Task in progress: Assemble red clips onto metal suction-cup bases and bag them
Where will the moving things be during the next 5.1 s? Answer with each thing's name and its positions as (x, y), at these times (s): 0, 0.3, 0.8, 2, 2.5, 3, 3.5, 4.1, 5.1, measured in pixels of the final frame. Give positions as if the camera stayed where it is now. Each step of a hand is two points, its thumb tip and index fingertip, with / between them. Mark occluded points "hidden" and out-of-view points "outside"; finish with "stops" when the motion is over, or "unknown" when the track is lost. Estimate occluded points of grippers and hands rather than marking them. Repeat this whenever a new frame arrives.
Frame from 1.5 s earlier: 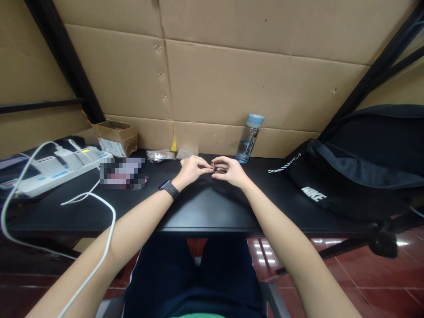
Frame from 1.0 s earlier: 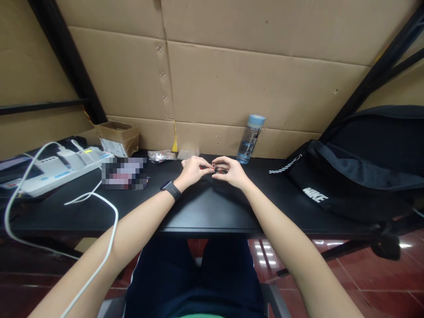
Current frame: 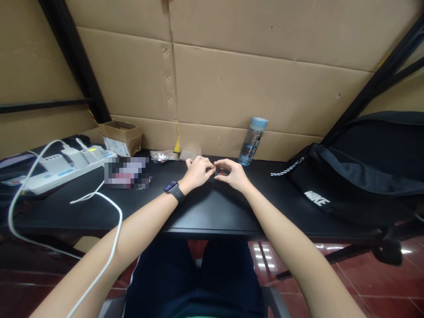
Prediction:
left hand: (214, 169)/(214, 173) (214, 169)/(214, 172) (215, 167)/(214, 170) (214, 166)/(215, 168) (213, 167)/(215, 166) (213, 165)/(215, 167) (214, 165)/(214, 168) (213, 166)/(213, 170) (214, 165)/(216, 165)

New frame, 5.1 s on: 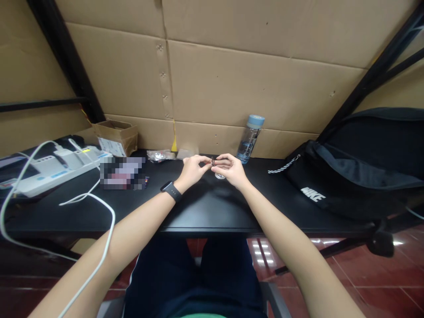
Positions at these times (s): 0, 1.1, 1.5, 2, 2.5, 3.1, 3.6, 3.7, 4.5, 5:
round metal suction-cup base: (213, 163) (215, 164) (213, 163) (214, 162) (213, 163) (212, 165) (212, 167) (212, 168) (216, 182) (219, 184)
small red clip: (211, 163) hidden hidden (214, 162) (214, 164) (213, 165) (214, 166) (214, 168) (214, 180) (221, 180)
left hand: (211, 164)/(213, 164) (212, 163)/(213, 164) (212, 165)/(212, 164) (215, 164)/(215, 165) (215, 166)/(211, 162) (213, 165)/(208, 158) (211, 166)/(209, 159) (206, 166)/(210, 161) (216, 185)/(215, 181) (215, 184)/(217, 180)
right hand: (212, 171)/(218, 160) (216, 165)/(213, 162) (215, 168)/(215, 161) (216, 168)/(218, 162) (215, 169)/(217, 162) (215, 168)/(213, 163) (216, 165)/(214, 167) (217, 167)/(215, 170) (217, 175)/(217, 177) (223, 176)/(222, 178)

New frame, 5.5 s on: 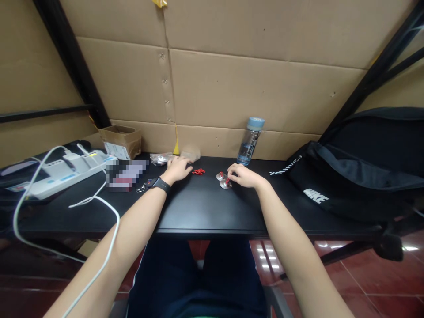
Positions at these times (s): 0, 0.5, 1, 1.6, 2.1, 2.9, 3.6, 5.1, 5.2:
round metal suction-cup base: (224, 184) (224, 184) (224, 184) (224, 184) (224, 184) (229, 182) (227, 161) (216, 177) (216, 177)
small red clip: (227, 180) (227, 180) (227, 180) (227, 180) (227, 180) (232, 178) (231, 161) (219, 175) (220, 175)
metal suction-cup base with red clip: (221, 176) (221, 176) (221, 176) (221, 176) (221, 176) (225, 176) (218, 163) (214, 175) (214, 175)
small clear plastic bag: hidden (188, 154) (187, 156) (190, 152) (202, 180) (199, 183) (196, 186) stops
left hand: (192, 167)/(194, 163) (193, 167)/(195, 160) (192, 163)/(191, 155) (189, 154)/(193, 143) (205, 189)/(208, 178) (221, 175)/(223, 177) (216, 162)/(216, 161) (213, 175)/(213, 164) (213, 175)/(214, 164)
right hand: (228, 176)/(229, 180) (227, 178)/(226, 178) (227, 178)/(226, 177) (229, 176)/(228, 175) (230, 176)/(228, 175) (231, 177)/(231, 177) (230, 160)/(231, 161) (221, 177)/(213, 170) (217, 183)/(213, 169)

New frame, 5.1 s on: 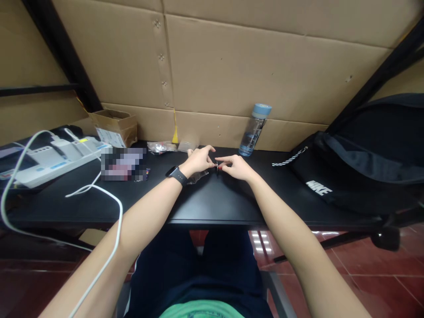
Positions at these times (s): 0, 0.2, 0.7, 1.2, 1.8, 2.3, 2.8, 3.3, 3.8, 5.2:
round metal suction-cup base: (218, 167) (218, 167) (218, 164) (223, 159) (220, 174) (214, 178) (211, 181) (204, 182) (202, 180) (199, 177)
small red clip: (221, 165) (222, 165) (222, 164) (228, 159) (221, 169) (215, 175) (212, 178) (208, 179) (204, 178) (201, 177)
metal suction-cup base with red clip: (215, 165) (216, 165) (216, 164) (220, 160) (219, 176) (213, 180) (209, 183) (203, 183) (201, 181) (197, 178)
left hand: (214, 165)/(215, 154) (214, 165)/(215, 154) (214, 166)/(216, 154) (197, 173)/(197, 166) (209, 196)/(212, 185) (209, 199)/(213, 187) (206, 202)/(208, 189) (205, 201)/(209, 189) (205, 201)/(208, 189) (205, 205)/(212, 195)
right hand: (223, 168)/(215, 160) (219, 174)/(215, 160) (217, 172)/(215, 161) (222, 166)/(220, 155) (221, 181)/(216, 174) (214, 186)/(213, 178) (211, 188)/(211, 179) (209, 186)/(208, 182) (205, 182)/(207, 179) (206, 178)/(205, 173)

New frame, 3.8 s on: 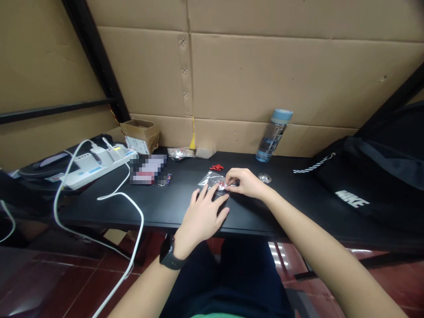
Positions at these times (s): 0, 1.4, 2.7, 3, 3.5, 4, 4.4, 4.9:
round metal suction-cup base: (222, 186) (218, 183) (209, 183) (219, 190) (216, 188) (211, 185) (212, 187) (217, 186)
small red clip: (225, 185) (220, 183) (212, 182) (219, 190) (216, 187) (211, 189) (211, 187) (218, 185)
metal suction-cup base with red clip: (221, 187) (217, 184) (208, 184) (218, 192) (216, 190) (211, 186) (211, 188) (217, 188)
left hand: (227, 209)/(229, 196) (227, 213)/(233, 203) (202, 181)/(202, 182) (209, 186)/(208, 182) (207, 185)/(197, 173) (204, 186)/(206, 180) (203, 186)/(205, 187) (211, 188)/(212, 183)
right hand: (225, 189)/(228, 186) (226, 185)/(225, 179) (228, 191)/(220, 171) (223, 183)/(222, 179) (224, 181)/(226, 179) (219, 188)/(214, 179) (220, 184)/(219, 186) (221, 181)/(220, 181)

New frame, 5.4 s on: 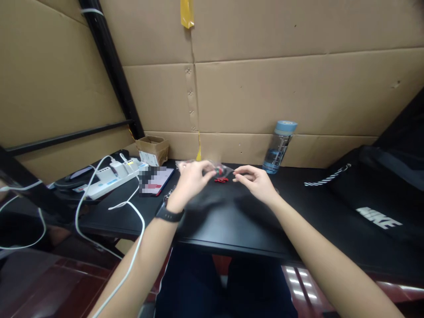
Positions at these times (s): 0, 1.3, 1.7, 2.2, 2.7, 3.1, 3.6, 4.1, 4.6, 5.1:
small clear plastic bag: (221, 171) (194, 164) (191, 168) stops
round metal suction-cup base: (271, 191) (271, 191) (271, 191) (272, 191) (272, 191) (271, 188) (264, 184) (260, 182) (249, 179) (243, 180)
small red clip: hidden hidden hidden hidden hidden (221, 179) (223, 176) (225, 173) (230, 174) (237, 176)
left hand: (216, 170)/(214, 171) (188, 163)/(189, 155) (212, 172)/(215, 169) (225, 182)/(225, 181) (224, 183)/(223, 178) (222, 181)/(221, 181) (222, 178)/(221, 179) (221, 174)/(224, 176) (231, 178)/(233, 174) (235, 178)/(236, 178)
right hand: (237, 177)/(236, 174) (257, 174)/(255, 172) (272, 198)/(263, 183) (273, 197)/(265, 184) (274, 195)/(266, 183) (274, 193)/(264, 183) (266, 191)/(258, 182) (257, 187)/(251, 179) (247, 187)/(244, 173) (241, 188)/(239, 173)

